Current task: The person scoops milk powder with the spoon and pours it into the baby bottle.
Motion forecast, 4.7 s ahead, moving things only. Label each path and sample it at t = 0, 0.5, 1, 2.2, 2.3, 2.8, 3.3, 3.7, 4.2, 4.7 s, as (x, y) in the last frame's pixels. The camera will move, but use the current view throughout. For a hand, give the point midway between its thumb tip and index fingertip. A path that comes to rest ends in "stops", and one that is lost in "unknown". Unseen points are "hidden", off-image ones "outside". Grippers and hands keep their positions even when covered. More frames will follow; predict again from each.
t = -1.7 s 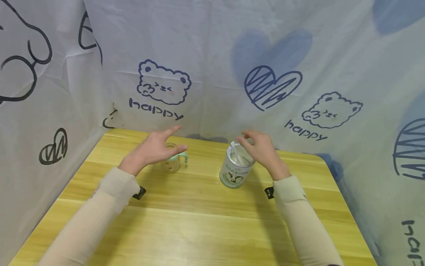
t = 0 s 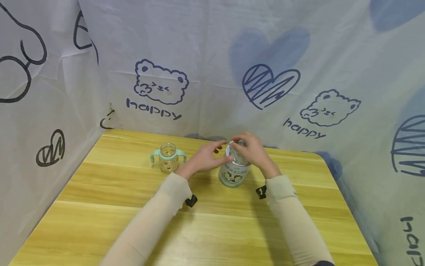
white plastic measuring spoon: (234, 149) (237, 150) (240, 152) (241, 154) (242, 153) (244, 150) stops
right hand: (229, 142) (233, 143) (240, 146) (244, 150) (244, 150) (248, 145) (248, 144) (247, 144) (247, 144) (251, 142)

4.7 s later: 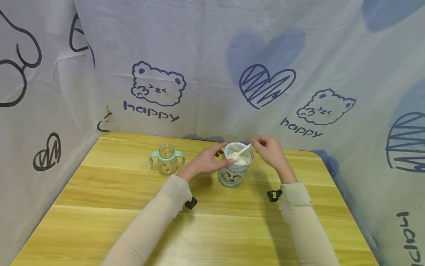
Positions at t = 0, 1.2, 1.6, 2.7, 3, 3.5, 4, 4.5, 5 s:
white plastic measuring spoon: (244, 149) (241, 138) (226, 137) (198, 137) (191, 139) (182, 141) (178, 141) (174, 144) (174, 145)
left hand: (229, 150) (209, 142) (192, 141) (167, 150) stops
right hand: (249, 142) (251, 133) (237, 132) (208, 132) (201, 133) (192, 135) (188, 136) (183, 139) (181, 142)

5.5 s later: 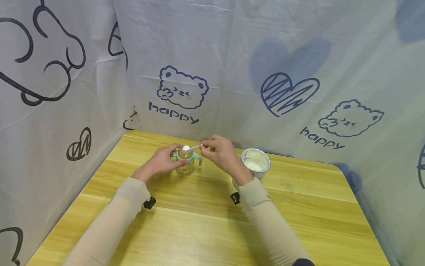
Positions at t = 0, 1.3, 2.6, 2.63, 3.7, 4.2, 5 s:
white plastic measuring spoon: (193, 148) (192, 149) (199, 145) (199, 145) (230, 139) (247, 142) (263, 151)
left hand: (186, 152) (186, 152) (186, 152) (186, 152) (204, 147) (215, 146) (240, 151)
right hand: (200, 146) (198, 152) (209, 140) (209, 140) (241, 136) (258, 140) (273, 149)

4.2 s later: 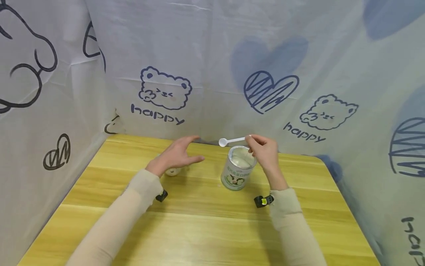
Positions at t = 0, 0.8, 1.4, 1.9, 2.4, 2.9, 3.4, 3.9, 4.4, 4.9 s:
white plastic measuring spoon: (233, 140) (248, 149) (253, 154) (248, 158) (244, 158) (243, 160) (243, 162) (243, 162) (247, 159) (248, 156)
left hand: (202, 146) (226, 150) (233, 153) (236, 155) stops
right hand: (243, 138) (258, 146) (261, 151) (252, 155) (246, 157) (245, 160) (245, 161) (245, 160) (252, 156) (254, 153)

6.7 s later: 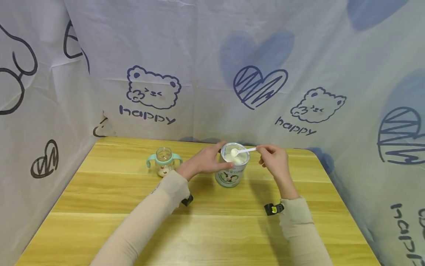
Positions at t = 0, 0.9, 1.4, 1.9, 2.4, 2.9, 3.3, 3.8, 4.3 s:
white plastic measuring spoon: (244, 151) (236, 141) (221, 139) (208, 138) (195, 139) (184, 141) (178, 144) (174, 146) (172, 147)
left hand: (228, 151) (216, 148) (197, 144) (182, 146) (169, 148) (162, 154) stops
right hand: (254, 147) (245, 138) (232, 136) (218, 135) (206, 135) (194, 137) (188, 140) (183, 141) (179, 142)

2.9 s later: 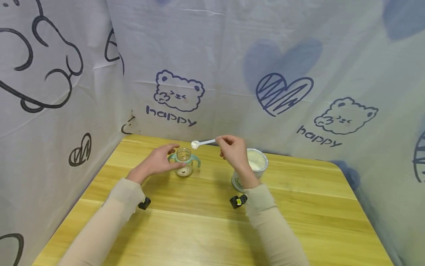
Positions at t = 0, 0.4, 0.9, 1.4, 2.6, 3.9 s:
white plastic measuring spoon: (205, 143) (198, 145) (194, 147) (192, 147) (189, 151) (189, 152)
right hand: (214, 139) (208, 142) (204, 142) (200, 143) (196, 152) (197, 156)

